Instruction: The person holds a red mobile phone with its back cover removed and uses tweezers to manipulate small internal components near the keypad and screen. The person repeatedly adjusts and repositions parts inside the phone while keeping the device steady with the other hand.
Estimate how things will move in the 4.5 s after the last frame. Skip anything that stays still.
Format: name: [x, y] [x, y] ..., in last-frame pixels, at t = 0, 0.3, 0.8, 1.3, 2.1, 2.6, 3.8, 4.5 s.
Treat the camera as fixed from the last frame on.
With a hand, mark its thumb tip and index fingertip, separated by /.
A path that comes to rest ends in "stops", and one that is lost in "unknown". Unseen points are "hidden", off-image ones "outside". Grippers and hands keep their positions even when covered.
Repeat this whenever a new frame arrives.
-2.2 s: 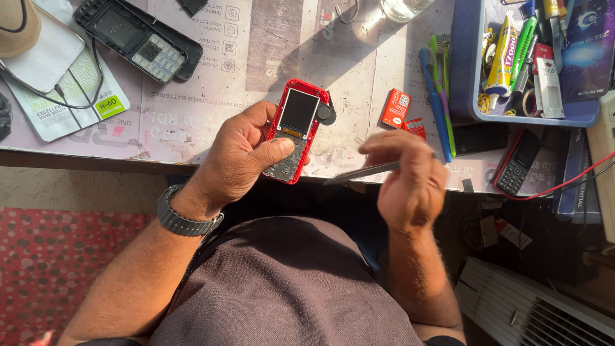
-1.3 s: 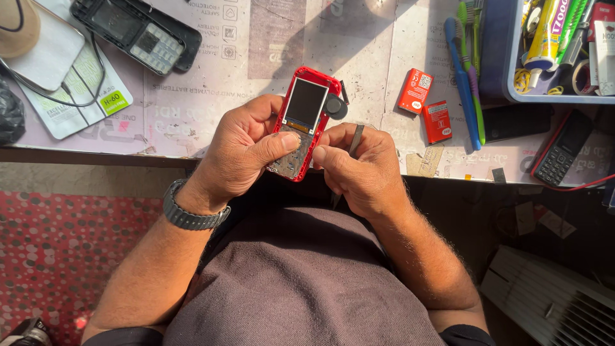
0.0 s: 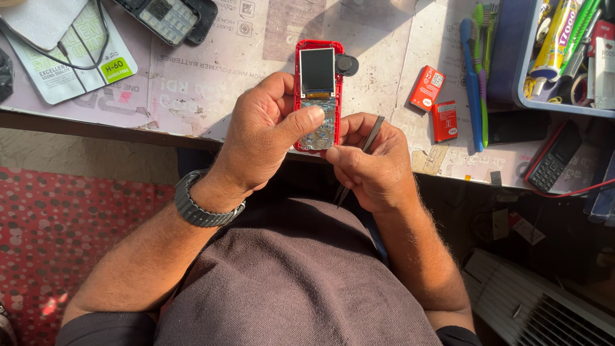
red mobile phone with open casing: [318, 97] [320, 97] [322, 100] [322, 102] [321, 104] [313, 110] [309, 111] [307, 111]
metal tweezers: [360, 159] [362, 158] [361, 160] [362, 164] [367, 170] [371, 169] [365, 161] [362, 156]
left hand: [318, 113]/[319, 95] [322, 125]/[322, 96] [310, 143]/[326, 99] [315, 142]/[327, 97] [329, 143]/[326, 101] [329, 140]/[328, 96] [327, 141]/[322, 109] [327, 138]/[321, 106]
right hand: [333, 151]/[335, 135] [337, 150]/[337, 134] [336, 152]/[337, 132] [333, 154]/[336, 135] [328, 167]/[333, 147] [334, 167]/[335, 149] [327, 155]/[333, 150] [325, 149]/[329, 147]

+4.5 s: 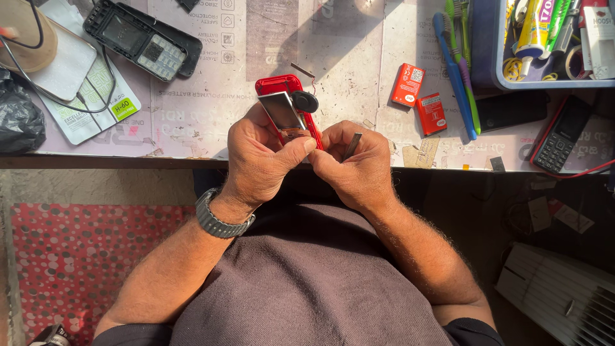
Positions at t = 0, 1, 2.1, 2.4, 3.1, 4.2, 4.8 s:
red mobile phone with open casing: [289, 117] [298, 117] [308, 110] [309, 110] [310, 109] stops
metal tweezers: [348, 154] [356, 155] [360, 159] [359, 160] [355, 157] [358, 150] [353, 155]
left hand: [310, 140]/[300, 111] [308, 131]/[307, 101] [304, 136]/[310, 119] [305, 138]/[310, 118] [315, 141]/[314, 119] [306, 138]/[312, 116] [307, 137]/[311, 115]
right hand: [312, 151]/[316, 149] [320, 154]/[320, 147] [334, 157]/[327, 140] [335, 157]/[327, 141] [323, 152]/[328, 143] [334, 141]/[330, 135] [326, 145]/[328, 141]

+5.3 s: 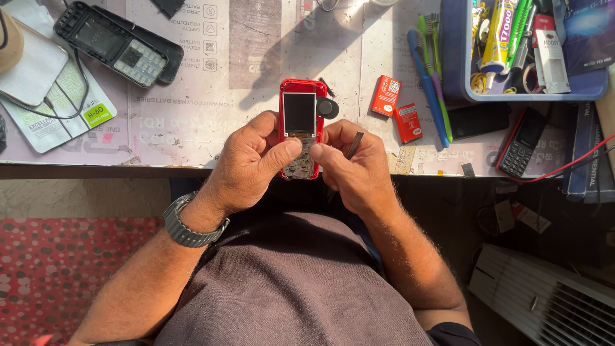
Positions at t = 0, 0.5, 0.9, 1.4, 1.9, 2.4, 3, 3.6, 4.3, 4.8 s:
red mobile phone with open casing: [300, 129] [303, 130] [291, 116] [297, 120] [298, 121] [298, 119] [287, 112] [281, 112] [287, 121] [297, 131]
metal tweezers: [347, 159] [346, 157] [343, 158] [346, 156] [363, 166] [355, 175] [375, 157] [397, 143] [340, 186] [333, 207]
left hand: [295, 146]/[298, 136] [300, 146]/[300, 138] [291, 129]/[294, 115] [298, 144]/[301, 121] [296, 144]/[301, 121] [297, 143]/[301, 124] [279, 132]/[294, 116] [273, 122]/[284, 111] [284, 125]/[294, 124] [296, 139]/[301, 133]
right hand: [316, 150]/[316, 148] [317, 143]/[317, 145] [309, 156]/[310, 143] [327, 129]/[317, 138] [363, 131]/[337, 140] [350, 145]/[321, 132] [452, 141]/[396, 149] [386, 143]/[403, 132] [302, 156]/[297, 145] [311, 172]/[303, 158]

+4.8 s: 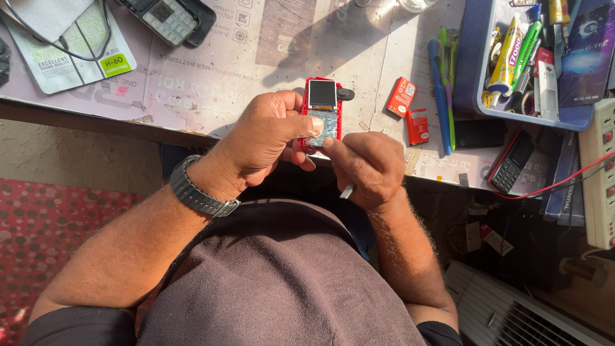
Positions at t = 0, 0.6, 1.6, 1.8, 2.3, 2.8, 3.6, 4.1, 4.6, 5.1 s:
red mobile phone with open casing: [321, 113] [333, 118] [330, 109] [326, 107] [318, 102] [317, 97] [291, 81] [292, 91] [295, 103] [294, 94]
metal tweezers: [347, 190] [396, 158] [415, 113] [390, 100] [380, 110] [391, 127] [333, 98] stops
left hand: [318, 121]/[322, 117] [328, 141]/[331, 123] [319, 119]/[330, 107] [312, 120]/[324, 101] [305, 120]/[322, 99] [310, 102]/[322, 94] [286, 83]/[293, 81] [282, 94]/[293, 86] [286, 103]/[292, 102] [287, 96]/[294, 92]
right hand: [328, 155]/[326, 139] [342, 148]/[338, 141] [359, 120]/[371, 92] [337, 116]/[352, 67] [337, 117]/[351, 99] [365, 131]/[368, 109] [337, 112]/[342, 95] [349, 75]/[338, 58] [339, 77]/[333, 61] [333, 108]/[346, 79]

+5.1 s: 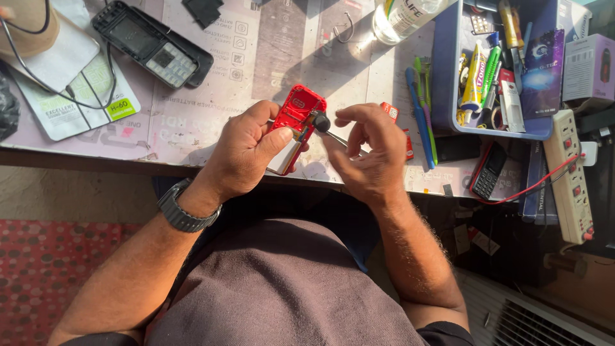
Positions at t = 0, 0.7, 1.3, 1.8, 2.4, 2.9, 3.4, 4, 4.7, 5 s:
metal tweezers: [344, 143] [344, 143] [344, 143] [344, 143] [344, 143] [344, 143] [344, 143] [344, 143] [344, 143] [331, 129]
left hand: [289, 131]/[294, 127] [291, 132]/[291, 129] [290, 135]/[285, 132] [293, 140]/[292, 127] [274, 122]/[284, 127] [289, 136]/[288, 127] stops
right hand: [331, 139]/[341, 114] [311, 133]/[315, 115] [321, 135]/[330, 114] [328, 123]/[331, 106] [288, 164]/[272, 157] [333, 108]/[333, 85] [328, 125]/[330, 102] [314, 131]/[321, 116] [339, 115]/[346, 102] [342, 143]/[338, 123]

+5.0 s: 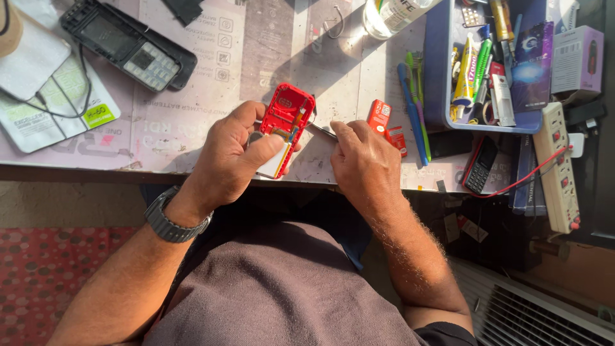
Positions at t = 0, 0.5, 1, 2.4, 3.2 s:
red mobile phone with open casing: [283, 130] [284, 128] [287, 134] [291, 144] [289, 148]
metal tweezers: [329, 134] [361, 175] [328, 152] [364, 141] [353, 137]
left hand: [281, 141]/[287, 126] [283, 137]/[286, 124] [287, 148]/[286, 133] [302, 143]/[302, 126] [304, 144]/[294, 132]
right hand: [338, 144]/[334, 124] [381, 136]/[370, 134] [303, 139]/[302, 145] [320, 138]/[319, 129] [312, 133]/[317, 130]

